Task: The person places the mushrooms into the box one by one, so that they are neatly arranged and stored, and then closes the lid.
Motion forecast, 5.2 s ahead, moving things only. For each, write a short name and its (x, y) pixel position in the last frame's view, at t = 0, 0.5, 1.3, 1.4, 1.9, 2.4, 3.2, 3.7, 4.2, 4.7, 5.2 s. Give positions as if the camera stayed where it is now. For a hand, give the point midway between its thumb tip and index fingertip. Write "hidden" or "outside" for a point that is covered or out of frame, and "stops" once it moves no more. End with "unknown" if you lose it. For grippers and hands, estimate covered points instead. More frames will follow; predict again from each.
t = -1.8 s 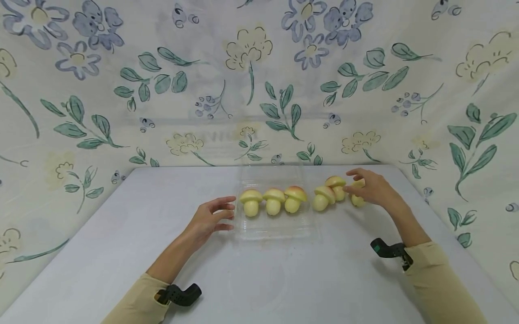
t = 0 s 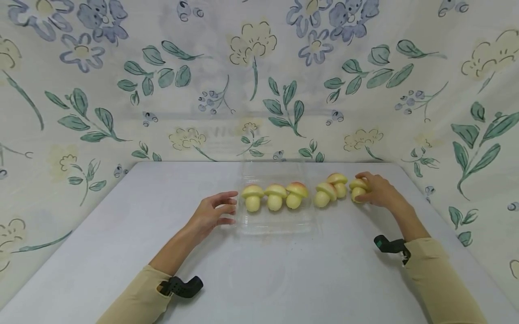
pale yellow toy mushroom: (358, 190) (358, 190) (358, 190) (358, 190) (359, 190) (358, 182) (349, 179) (337, 181) (324, 184) (312, 187) (286, 196)
right hand: (342, 187) (341, 188) (341, 189) (340, 189) (341, 189) (339, 181) (331, 178) (321, 180) (306, 183) (295, 186) (270, 194)

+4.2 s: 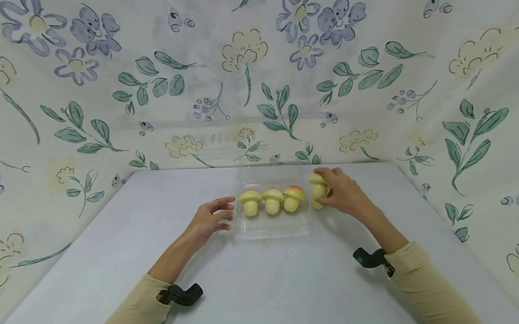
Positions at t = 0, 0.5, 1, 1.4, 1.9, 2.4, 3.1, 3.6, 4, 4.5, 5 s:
pale yellow toy mushroom: (319, 185) (307, 189) (282, 199) (267, 207) (252, 210) (247, 215) (246, 220) (248, 219) (250, 220) stops
right hand: (302, 185) (291, 188) (266, 197) (249, 206) (236, 209) (235, 212) (235, 213) (238, 213) (243, 214) (250, 215) (266, 203)

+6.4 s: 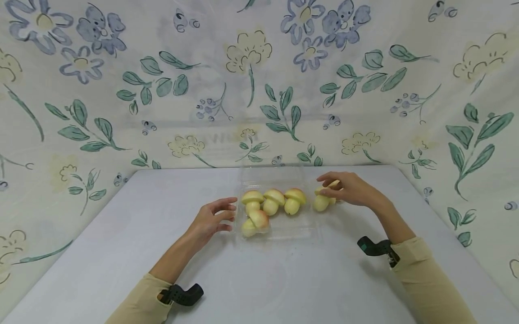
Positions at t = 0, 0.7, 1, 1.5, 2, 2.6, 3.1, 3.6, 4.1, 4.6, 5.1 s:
right hand: (305, 188) (317, 182) (321, 182) (321, 185) (317, 190) (320, 190) (322, 189) (321, 188) (323, 186) (324, 182) (321, 178)

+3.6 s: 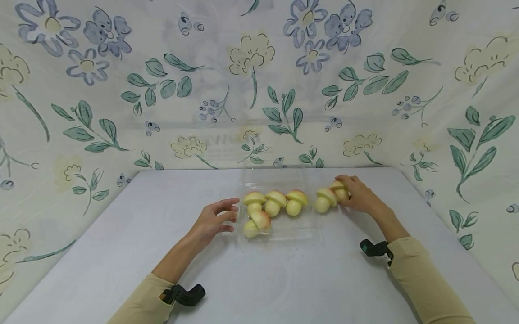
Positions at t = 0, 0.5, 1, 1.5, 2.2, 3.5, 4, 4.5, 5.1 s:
pale yellow toy mushroom: (340, 191) (341, 188) (341, 184) (339, 181) (330, 181) (309, 190) (299, 197) (292, 205) (284, 210)
right hand: (323, 190) (325, 188) (326, 183) (323, 179) (313, 180) (294, 190) (285, 197) (277, 204) (269, 209)

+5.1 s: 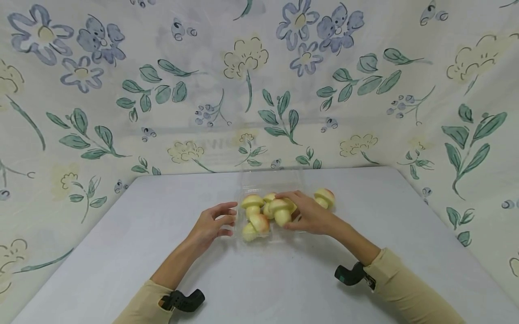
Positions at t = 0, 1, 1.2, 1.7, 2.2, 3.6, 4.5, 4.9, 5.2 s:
pale yellow toy mushroom: (281, 212) (276, 221) stops
right hand: (266, 211) (267, 215) (267, 216) (271, 214) (277, 203) (303, 194) (305, 198) stops

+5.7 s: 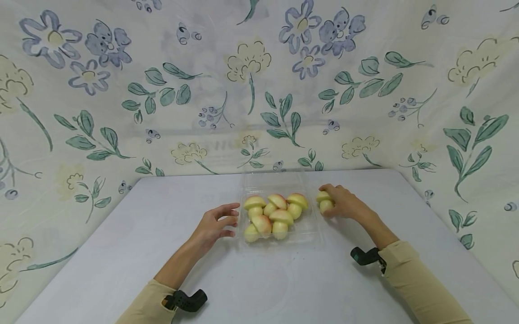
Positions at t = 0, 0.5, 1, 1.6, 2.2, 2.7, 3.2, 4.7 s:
pale yellow toy mushroom: (325, 202) (324, 202) (324, 200) (323, 196) (319, 194) (317, 195) (312, 199) (298, 217)
right hand: (308, 200) (308, 200) (307, 198) (306, 195) (303, 193) (300, 194) (296, 198) (284, 215)

